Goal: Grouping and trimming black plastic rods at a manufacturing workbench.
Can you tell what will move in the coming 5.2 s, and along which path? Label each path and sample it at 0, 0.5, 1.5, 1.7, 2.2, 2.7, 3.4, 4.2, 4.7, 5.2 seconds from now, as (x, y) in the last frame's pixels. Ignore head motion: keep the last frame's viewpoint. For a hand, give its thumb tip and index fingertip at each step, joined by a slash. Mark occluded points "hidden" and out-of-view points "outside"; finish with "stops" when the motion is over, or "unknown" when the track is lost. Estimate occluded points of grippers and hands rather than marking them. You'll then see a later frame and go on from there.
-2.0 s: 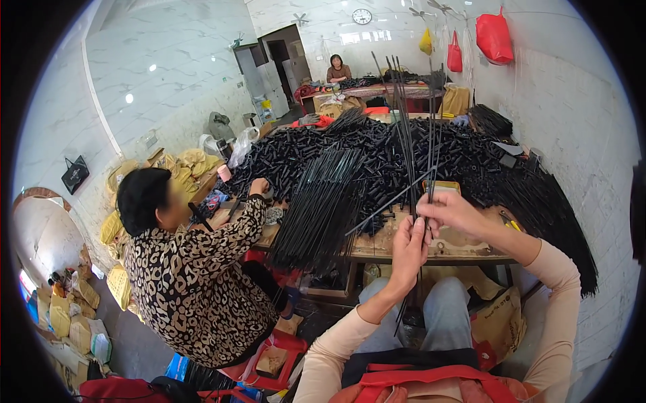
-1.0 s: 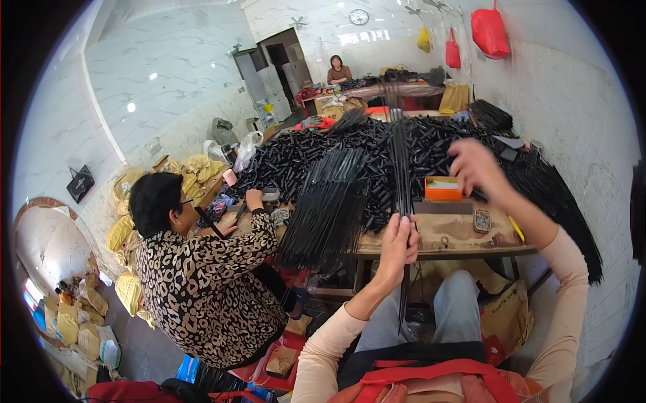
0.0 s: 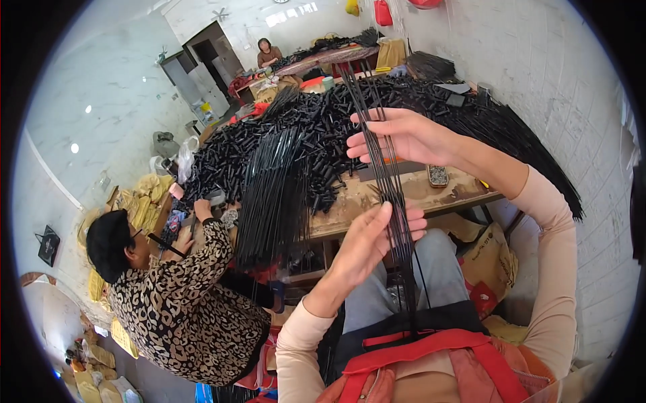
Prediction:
bundle of thin black rods: (392, 191) (388, 195) (390, 167) (393, 221) (382, 203) (389, 188) (390, 176) (391, 200) (390, 200) (390, 195)
thin silver wire: hidden hidden hidden hidden hidden hidden (392, 129) (393, 173) (392, 173) (395, 168)
left hand: (386, 198)/(409, 197) (395, 205)/(406, 201) (367, 187)/(398, 186) (371, 181)/(395, 187) (381, 215)/(384, 204) (389, 201)/(392, 188) (400, 205)/(396, 179) (386, 180)/(388, 172) stops
right hand: (371, 119)/(352, 121) (381, 140)/(361, 142) (386, 191)/(375, 185) (402, 263)/(394, 260) (386, 224)/(380, 219) (392, 200)/(383, 189) (395, 144)/(394, 144) (425, 183)/(398, 171) (420, 180)/(400, 167) (420, 175)/(405, 161)

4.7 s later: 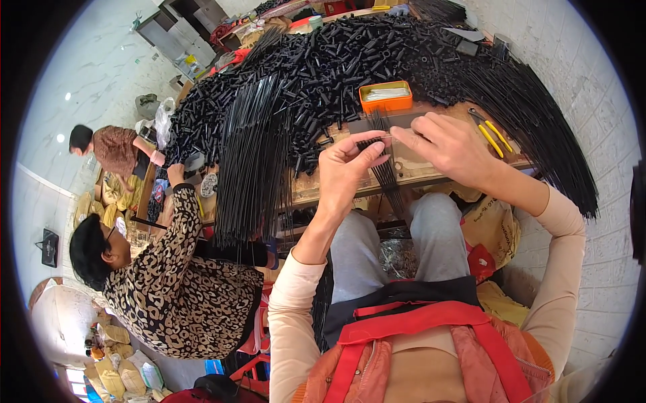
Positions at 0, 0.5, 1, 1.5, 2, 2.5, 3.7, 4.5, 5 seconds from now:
bundle of thin black rods: (384, 169) (384, 162) (386, 158) (385, 151) hidden hidden (385, 161) (391, 190) (391, 189)
thin silver wire: (387, 135) (391, 126) (369, 153) (378, 190) hidden hidden hidden (383, 292) (381, 291)
left hand: (380, 145)/(383, 133) (382, 144)/(383, 129) (395, 196)/(398, 161) (396, 198)/(405, 158) unknown
right hand: (424, 147)/(397, 129) (424, 139)/(405, 121) (414, 127)/(413, 124) (388, 92)/(389, 93) (403, 115)/(393, 110) (399, 114)/(390, 109) (389, 93)/(390, 92) (404, 116)/(393, 114) (401, 116)/(390, 114)

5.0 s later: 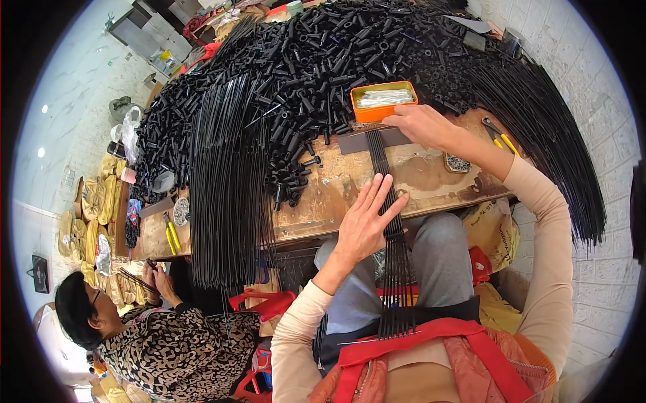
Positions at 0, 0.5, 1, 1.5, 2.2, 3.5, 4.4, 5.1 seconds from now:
bundle of thin black rods: (392, 222) (392, 223) (394, 222) (394, 223) (394, 223) (395, 226) (426, 232) (403, 247)
thin silver wire: (382, 339) (384, 338) (388, 341) (391, 340) (396, 339) (397, 321) hidden hidden
thin silver wire: (376, 126) (377, 127) (376, 128) (376, 128) (377, 128) (375, 132) outside (381, 26)
right hand: (403, 126)/(390, 123) (397, 121)/(392, 118) (394, 122)/(390, 119) (390, 123)/(387, 120) (405, 120)/(400, 120) (414, 155)/(394, 131) (416, 274)/(400, 266) (439, 28)/(435, 45)

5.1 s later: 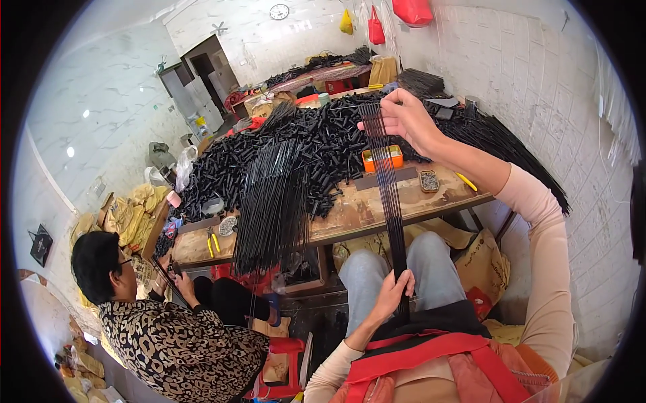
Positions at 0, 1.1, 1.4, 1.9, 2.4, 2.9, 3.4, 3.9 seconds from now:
bundle of thin black rods: (391, 201) (416, 226) (409, 246) (402, 252) (387, 255) (394, 256) (397, 255) (414, 308)
slim black plastic cap: hidden hidden hidden hidden hidden hidden (347, 187) (463, 235)
black plastic flanged sleeve: hidden hidden hidden hidden hidden (353, 170) (334, 183) (439, 235)
left hand: (407, 271)/(408, 283) (420, 249)/(414, 229) (412, 300)/(407, 298) (392, 302)/(395, 291) (338, 161)/(332, 165) (355, 174)/(349, 168) (347, 183)/(345, 187) (453, 240)/(452, 234)
right hand: (383, 100)/(384, 106) (409, 178)/(404, 194) (408, 248)/(404, 262) (398, 252)/(396, 250) (382, 257)/(383, 257) (387, 257)/(388, 256) (389, 254)/(389, 254) (393, 276)/(390, 279)

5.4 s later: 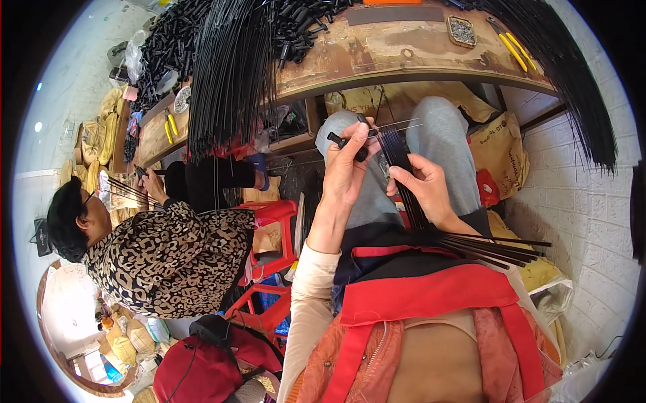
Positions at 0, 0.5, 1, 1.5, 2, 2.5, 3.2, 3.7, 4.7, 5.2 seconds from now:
slim black plastic cap: (363, 123) (364, 121) (362, 126) (366, 127) (379, 131) (381, 135) hidden hidden hidden hidden
black plastic flanged sleeve: (346, 146) (343, 144) (332, 154) (340, 151) (357, 157) (366, 102) (371, 110) (364, 113) (371, 115) (362, 117)
left hand: (360, 129)/(364, 125) (359, 129)/(364, 124) (365, 142)/(362, 126) (367, 143)/(371, 128) (377, 147)/(394, 141) (395, 100)/(400, 87) (366, 114)/(371, 105) (364, 116)/(368, 104) (369, 120)/(377, 106) (370, 141)/(350, 108)
right hand: (394, 170)/(392, 170) (391, 168)/(390, 169) (391, 161)/(389, 158) (393, 157)/(385, 157) (399, 161)/(389, 160) (402, 162)/(389, 156) (395, 160)/(381, 149) (393, 159)/(381, 151) (397, 159)/(383, 150) (391, 157)/(376, 145)

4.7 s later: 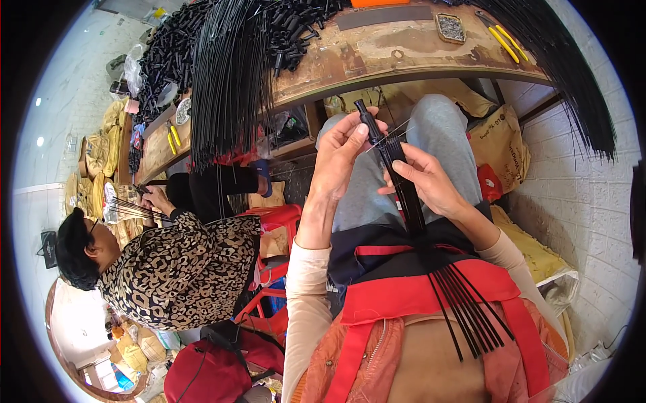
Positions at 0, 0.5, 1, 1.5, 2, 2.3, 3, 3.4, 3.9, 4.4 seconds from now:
bundle of thin black rods: (405, 187) (401, 187) (393, 178) (368, 166) (364, 159) (365, 157) (370, 153) (370, 156) stops
thin silver wire: (394, 132) (388, 130) (383, 123) (370, 121) (357, 109) (357, 110) (374, 102) (370, 105) stops
black plastic flanged sleeve: (368, 121) (360, 123) (357, 116) (331, 114) (317, 106) (319, 105) (339, 87) (336, 89) (336, 93) (338, 97)
left hand: (367, 126)/(374, 112) (369, 147)/(348, 115) (364, 142)/(359, 115) (342, 142)/(339, 121) (329, 127)/(330, 110) (325, 123)/(334, 110) (345, 121)/(345, 111) (367, 125)/(356, 114) (369, 122)/(360, 114) (370, 127)/(364, 118)
right hand: (397, 163)/(382, 155) (390, 162)/(376, 150) (385, 154)/(371, 152) (366, 150)/(362, 138) (357, 146)/(354, 141) (360, 145)/(356, 141) (368, 137)/(365, 131) (369, 138)/(371, 129) (367, 140)/(375, 134) (370, 144)/(372, 138)

